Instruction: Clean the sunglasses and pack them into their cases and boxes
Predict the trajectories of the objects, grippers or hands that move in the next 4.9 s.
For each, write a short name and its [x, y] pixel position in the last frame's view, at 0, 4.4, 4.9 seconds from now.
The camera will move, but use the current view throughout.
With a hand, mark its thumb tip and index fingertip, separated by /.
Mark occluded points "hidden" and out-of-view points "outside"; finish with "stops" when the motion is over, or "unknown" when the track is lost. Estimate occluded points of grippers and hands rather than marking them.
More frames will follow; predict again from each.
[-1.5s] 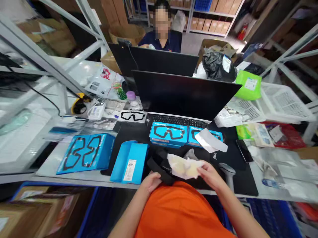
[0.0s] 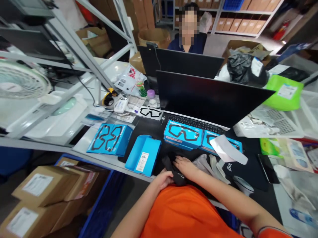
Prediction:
black sunglasses case: [175, 171] [174, 162] [176, 162]
right hand: [177, 165]/[173, 163] [185, 163]/[181, 162] [179, 161]/[179, 155]

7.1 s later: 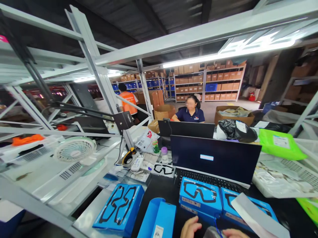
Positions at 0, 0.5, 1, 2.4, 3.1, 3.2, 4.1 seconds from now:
grey drawstring pouch: hidden hidden [208, 231] outside outside [200, 237] [221, 237]

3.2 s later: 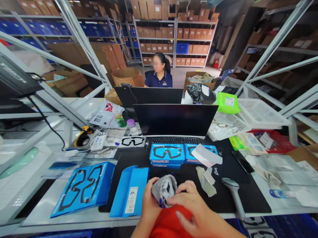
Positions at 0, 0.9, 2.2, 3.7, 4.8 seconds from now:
grey drawstring pouch: [164, 190] [182, 182] [164, 176] [156, 177] [156, 177]
black sunglasses: hidden hidden [195, 175] [194, 162] [170, 176]
left hand: [167, 194]/[159, 181] [165, 192]/[165, 176] [161, 180]/[152, 171] [166, 175]/[164, 169] [172, 187]/[171, 173]
right hand: [181, 210]/[170, 203] [191, 183]/[192, 185] [209, 184]/[207, 185] [196, 179]/[195, 182] [209, 157]/[206, 153]

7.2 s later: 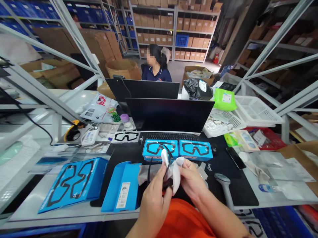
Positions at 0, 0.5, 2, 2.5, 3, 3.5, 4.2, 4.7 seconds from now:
black sunglasses: [164, 177] [169, 179] [172, 180] [174, 180] [175, 178] [174, 177] [169, 175] [168, 174]
white cleaning cloth: [174, 171] [179, 174] [185, 179] [186, 177] [185, 174] [182, 175] [191, 169] [210, 169]
left hand: [165, 186]/[165, 165] [167, 188]/[168, 168] [171, 192]/[172, 173] [171, 189]/[175, 169] [172, 185]/[175, 167] [170, 186]/[174, 167] [166, 184]/[168, 166] [165, 184]/[166, 167]
right hand: [175, 170]/[182, 172] [179, 167]/[189, 175] [180, 182]/[193, 181] [185, 174]/[186, 172] [182, 175]/[184, 171] [179, 180]/[187, 174] [192, 164]/[194, 166] [215, 169]/[218, 174]

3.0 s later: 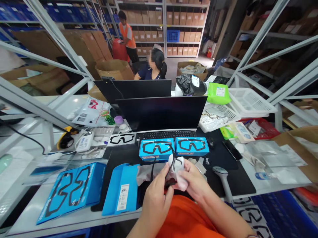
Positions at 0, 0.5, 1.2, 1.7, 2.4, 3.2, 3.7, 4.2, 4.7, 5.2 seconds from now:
black sunglasses: [169, 176] [168, 175] [164, 173] [162, 173] [159, 173] [167, 175] [167, 174] [166, 176] [167, 176] [168, 174]
white cleaning cloth: [179, 171] [175, 172] [184, 164] [203, 163] [180, 167] [179, 174] [174, 173] [174, 173] [176, 176] [179, 180]
left hand: [167, 183]/[169, 165] [165, 184]/[168, 165] [161, 182]/[162, 164] [160, 183]/[160, 166] [159, 180]/[156, 164] [166, 184]/[165, 167] [166, 182]/[164, 166] [165, 185]/[164, 168] [165, 185]/[165, 168] [165, 183]/[166, 165]
right hand: [175, 172]/[178, 168] [173, 177]/[181, 170] [186, 161]/[189, 162] [209, 163]/[212, 168] [187, 167]/[184, 171] [174, 172]/[188, 173] [171, 177]/[187, 174] [172, 174]/[186, 173] [174, 170]/[182, 171] unknown

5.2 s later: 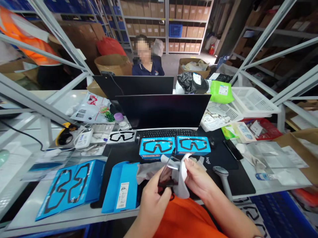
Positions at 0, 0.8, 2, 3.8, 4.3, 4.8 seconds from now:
black sunglasses: [169, 175] [166, 176] [164, 174] [122, 187] [93, 192] [79, 177]
white cleaning cloth: [183, 183] [187, 191] [192, 140] [195, 147] stops
left hand: [166, 185]/[168, 166] [163, 188]/[163, 167] [159, 187]/[159, 166] [117, 204]/[116, 184] [78, 207]/[87, 182] [64, 192]/[77, 171]

